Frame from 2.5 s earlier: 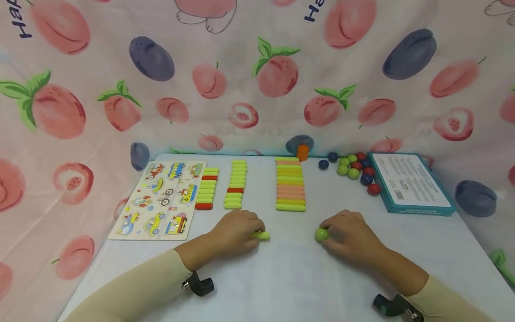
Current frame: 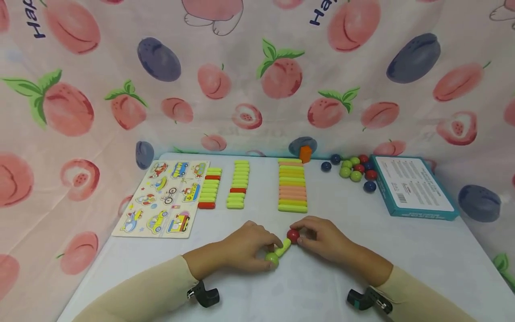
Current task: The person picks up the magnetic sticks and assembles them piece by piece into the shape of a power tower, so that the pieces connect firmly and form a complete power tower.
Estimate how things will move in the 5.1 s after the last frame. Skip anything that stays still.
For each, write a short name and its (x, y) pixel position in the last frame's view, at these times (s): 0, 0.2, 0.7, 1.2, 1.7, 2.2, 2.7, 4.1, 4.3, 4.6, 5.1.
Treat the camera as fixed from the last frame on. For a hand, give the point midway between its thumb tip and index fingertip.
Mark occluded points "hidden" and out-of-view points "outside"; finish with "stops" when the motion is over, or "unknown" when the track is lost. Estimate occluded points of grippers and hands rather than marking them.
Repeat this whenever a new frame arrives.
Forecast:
short green magnetic stick: (282, 248) (284, 248) (282, 248) (282, 248) (280, 248) (283, 247) (285, 245) (262, 245) stops
short green magnetic stick: (235, 206) (235, 206) (239, 206) (265, 230) (272, 230) (277, 230) (277, 229) (280, 254) stops
short green magnetic stick: (236, 199) (236, 199) (236, 199) (236, 199) (236, 200) (236, 201) (267, 246) (272, 233) stops
green magnetic ball: (272, 260) (278, 264) (279, 266) (279, 266) (272, 264) (273, 262) (277, 262) (259, 231) stops
red magnetic ball: (293, 235) (288, 234) (288, 233) (282, 231) (287, 234) (291, 233) (292, 231) (266, 262) stops
blue magnetic ball: (369, 186) (369, 186) (369, 186) (369, 186) (369, 186) (369, 186) (369, 186) hidden (367, 186) (370, 189) (298, 234)
left hand: (280, 255) (284, 261) (239, 208) (262, 229) (257, 216) (237, 204) (267, 243) (264, 231) stops
right hand: (294, 234) (291, 231) (291, 232) (283, 231) (287, 234) (292, 235) (293, 232) (335, 198) (368, 184) (369, 191) (300, 235)

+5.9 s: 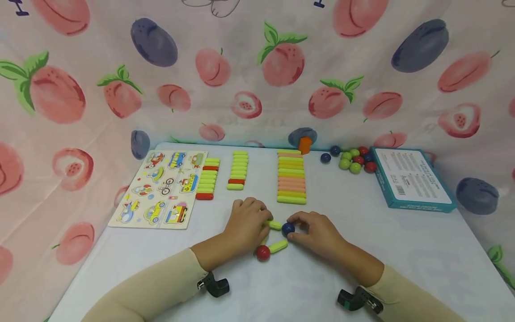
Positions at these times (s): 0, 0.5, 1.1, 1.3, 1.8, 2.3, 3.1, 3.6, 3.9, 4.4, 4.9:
short green magnetic stick: (278, 246) (279, 246) (271, 236) stops
short green magnetic stick: (235, 187) (235, 187) (235, 187) (235, 187) (235, 187) (236, 187) (276, 199) stops
short red magnetic stick: (237, 182) (237, 182) (237, 182) (237, 182) (237, 182) (237, 182) (237, 182) (237, 182) (238, 182) (236, 185) (250, 208)
green magnetic ball: hidden hidden (260, 212) (263, 211) (277, 210) stops
red magnetic ball: (262, 253) (260, 249) (257, 244) (256, 242) (259, 235) stops
left hand: (271, 223) (277, 243) (270, 237) (263, 238) (255, 217) (236, 189) (277, 200) (268, 195) (239, 184) (237, 186) (253, 208)
right hand: (289, 229) (289, 230) (287, 232) (290, 234) (295, 239) stops

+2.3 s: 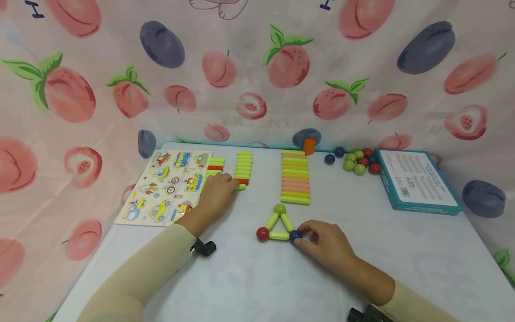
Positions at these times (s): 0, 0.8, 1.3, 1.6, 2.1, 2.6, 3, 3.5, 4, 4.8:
short green magnetic stick: (272, 221) (272, 221) (272, 221) (272, 221) (272, 221) (272, 221) (272, 221) (276, 224) (284, 230) (290, 223)
short green magnetic stick: (279, 236) (279, 236) (279, 236) (279, 236) (279, 236) (279, 236) (279, 236) (267, 236) (268, 232) (277, 215)
short green magnetic stick: (286, 223) (286, 223) (286, 223) (286, 223) (286, 223) (286, 223) (286, 223) (284, 238) (279, 245) (274, 229)
short green magnetic stick: (241, 187) (280, 199) (282, 200) (282, 200) (282, 200) (282, 200) (282, 200) (296, 219) (299, 239) (289, 235)
short red magnetic stick: (242, 182) (242, 182) (242, 182) (242, 182) (241, 185) (255, 207) (261, 222) (263, 214) (277, 211) (294, 205)
green magnetic ball: (279, 209) (279, 209) (279, 209) (279, 209) (279, 209) (279, 209) (279, 209) (292, 226) (295, 244) (287, 241)
red magnetic ball: (262, 234) (262, 234) (262, 234) (262, 234) (262, 234) (262, 234) (262, 234) (261, 222) (274, 218) (291, 210)
blue magnetic ball: (295, 237) (295, 238) (292, 238) (292, 239) (292, 239) (292, 239) (292, 239) (274, 253) (261, 246) (263, 217)
left hand: (240, 189) (281, 201) (272, 195) (243, 183) (241, 186) (257, 208) (263, 223) (261, 221) (267, 222) (264, 211)
right hand: (297, 237) (296, 239) (294, 239) (294, 239) (295, 239) (294, 239) (294, 240) (281, 256) (298, 264) (290, 244)

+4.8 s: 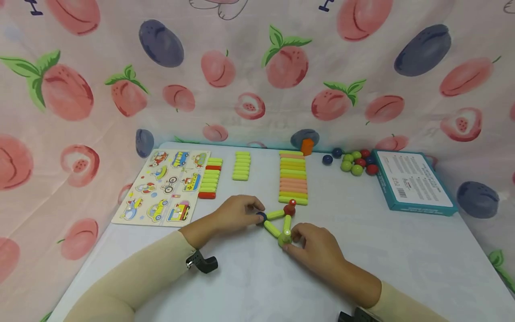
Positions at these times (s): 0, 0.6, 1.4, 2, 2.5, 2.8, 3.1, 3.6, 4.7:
short green magnetic stick: (287, 223) (288, 222) (288, 222) (286, 222) (288, 230) (288, 230) stops
short green magnetic stick: (275, 215) (275, 215) (275, 215) (273, 215) (272, 227) (274, 230) stops
short green magnetic stick: (272, 229) (272, 229) (272, 229) (272, 230) (279, 242) (286, 245) stops
short green magnetic stick: (286, 235) (288, 235) (288, 235) (288, 234) (299, 241) (305, 235) (305, 236) (307, 238) (307, 241)
short red magnetic stick: (291, 205) (292, 204) (292, 204) (289, 205) (285, 209) (279, 212) stops
short green magnetic stick: (240, 177) (244, 181) (261, 208) (260, 211) (263, 231) (269, 243) stops
green magnetic ball: (284, 241) (285, 241) (285, 241) (286, 240) (295, 246) (301, 241) (302, 242) (303, 243) (303, 246)
red magnetic ball: (289, 210) (289, 210) (289, 210) (286, 210) (281, 215) (276, 219) (276, 218) (278, 218) (280, 221)
blue magnetic ball: (261, 217) (261, 219) (261, 219) (259, 222) (263, 240) (270, 251) stops
green magnetic ball: (356, 170) (356, 170) (356, 170) (356, 170) (356, 170) (356, 170) hidden hidden (284, 205)
green magnetic ball: (346, 165) (346, 165) (346, 165) (346, 165) (346, 165) (346, 165) (346, 165) (346, 165) (334, 161)
left hand: (262, 211) (243, 183) (263, 211) (262, 215) (265, 236) (270, 244) (271, 215) (285, 215) (284, 217)
right hand: (288, 244) (289, 243) (289, 243) (290, 242) (298, 245) (309, 231) (343, 177) (350, 165) (329, 162)

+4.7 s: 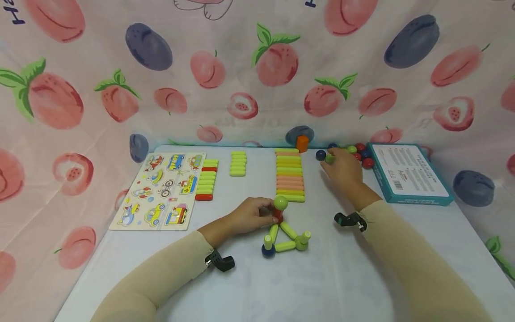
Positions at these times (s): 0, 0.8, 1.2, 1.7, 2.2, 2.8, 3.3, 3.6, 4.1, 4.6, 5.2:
short green magnetic stick: (289, 231) (279, 223) (278, 222) (276, 222) (274, 228) stops
short green magnetic stick: (274, 231) (266, 226) (265, 225) (263, 231) (281, 243) stops
short green magnetic stick: (285, 246) (280, 238) (279, 237) (279, 238) (289, 230) stops
short green magnetic stick: (305, 238) (297, 225) (296, 224) (295, 222) (283, 208) (283, 207) (277, 208) stops
short red magnetic stick: (278, 213) (267, 207) (265, 207) (261, 210) (264, 236) hidden hidden hidden hidden hidden hidden
short green magnetic stick: (268, 242) (264, 239) (263, 238) (266, 241) (300, 239) stops
green magnetic ball: (301, 243) (294, 232) (292, 231) (292, 228) (281, 216) (283, 216) (277, 217) stops
red magnetic ball: (277, 219) (266, 214) (264, 213) (261, 216) (264, 242) (263, 242) (266, 248) stops
blue magnetic ball: (268, 251) (265, 247) (264, 246) (267, 250) (298, 247) (297, 246) stops
green magnetic ball: (280, 203) (268, 198) (266, 197) (262, 200) (264, 226) (263, 227) (265, 233) stops
green magnetic ball: (329, 157) (307, 188) (301, 215) (300, 213) (284, 197) (283, 197) (276, 197) stops
blue magnetic ball: (320, 156) (320, 156) (320, 156) (320, 156) (320, 156) (320, 156) (320, 156) (320, 156) (320, 156) (302, 188) (304, 228)
left hand: (280, 215) (269, 213) (267, 212) (260, 215) (265, 241) (282, 212) (278, 214) stops
right hand: (324, 158) (309, 186) (304, 213) (297, 228) (289, 214) (296, 245) (299, 240) (314, 192) (321, 156) (303, 185) (305, 226)

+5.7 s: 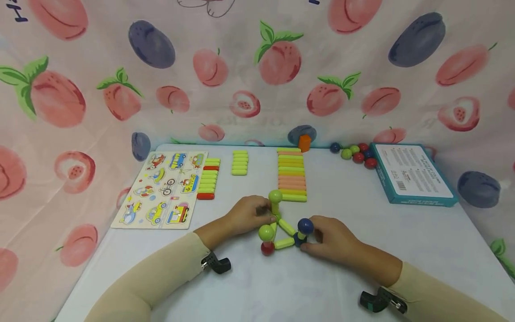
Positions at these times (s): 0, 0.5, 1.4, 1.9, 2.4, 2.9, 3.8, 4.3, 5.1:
short green magnetic stick: (274, 228) (270, 226) (269, 224) (269, 224) (269, 225) (272, 237) (281, 237) stops
short green magnetic stick: (284, 243) (281, 241) (280, 241) (280, 241) (280, 241) (291, 229) (288, 223) stops
short green magnetic stick: (287, 227) (282, 225) (281, 224) (281, 224) (280, 226) (279, 223) (273, 223) stops
short green magnetic stick: (275, 207) (270, 206) (270, 206) (270, 205) (272, 208) (263, 215) (263, 228) stops
short green magnetic stick: (302, 236) (298, 232) (297, 232) (297, 232) (297, 234) (296, 216) (283, 204) stops
green magnetic ball: (277, 216) (272, 215) (272, 215) (272, 215) (270, 217) (263, 225) (264, 237) stops
red magnetic ball: (268, 248) (265, 247) (264, 247) (264, 247) (264, 247) (284, 253) (299, 237) stops
blue magnetic ball: (299, 241) (295, 237) (295, 237) (295, 237) (295, 238) (295, 220) (281, 211) stops
green magnetic ball: (266, 233) (263, 231) (263, 231) (263, 231) (263, 232) (285, 238) (303, 225) stops
green magnetic ball: (275, 196) (270, 195) (269, 194) (271, 194) (275, 196) (263, 203) (259, 218) stops
blue magnetic ball: (305, 226) (300, 223) (301, 222) (301, 222) (299, 225) (300, 208) (286, 194) stops
long green magnetic stick: (294, 198) (292, 197) (290, 200) (284, 212) (285, 214) (280, 212) (273, 213) stops
long yellow magnetic stick: (293, 192) (293, 192) (293, 192) (293, 192) (293, 192) (293, 192) (296, 196) (299, 207) (291, 214)
left hand: (275, 215) (272, 213) (271, 211) (271, 210) (271, 209) (263, 223) (279, 195) (285, 199) (280, 204)
right hand: (302, 241) (300, 204) (293, 205) (287, 216) (295, 227) (295, 224) (302, 200) (302, 213) (297, 236)

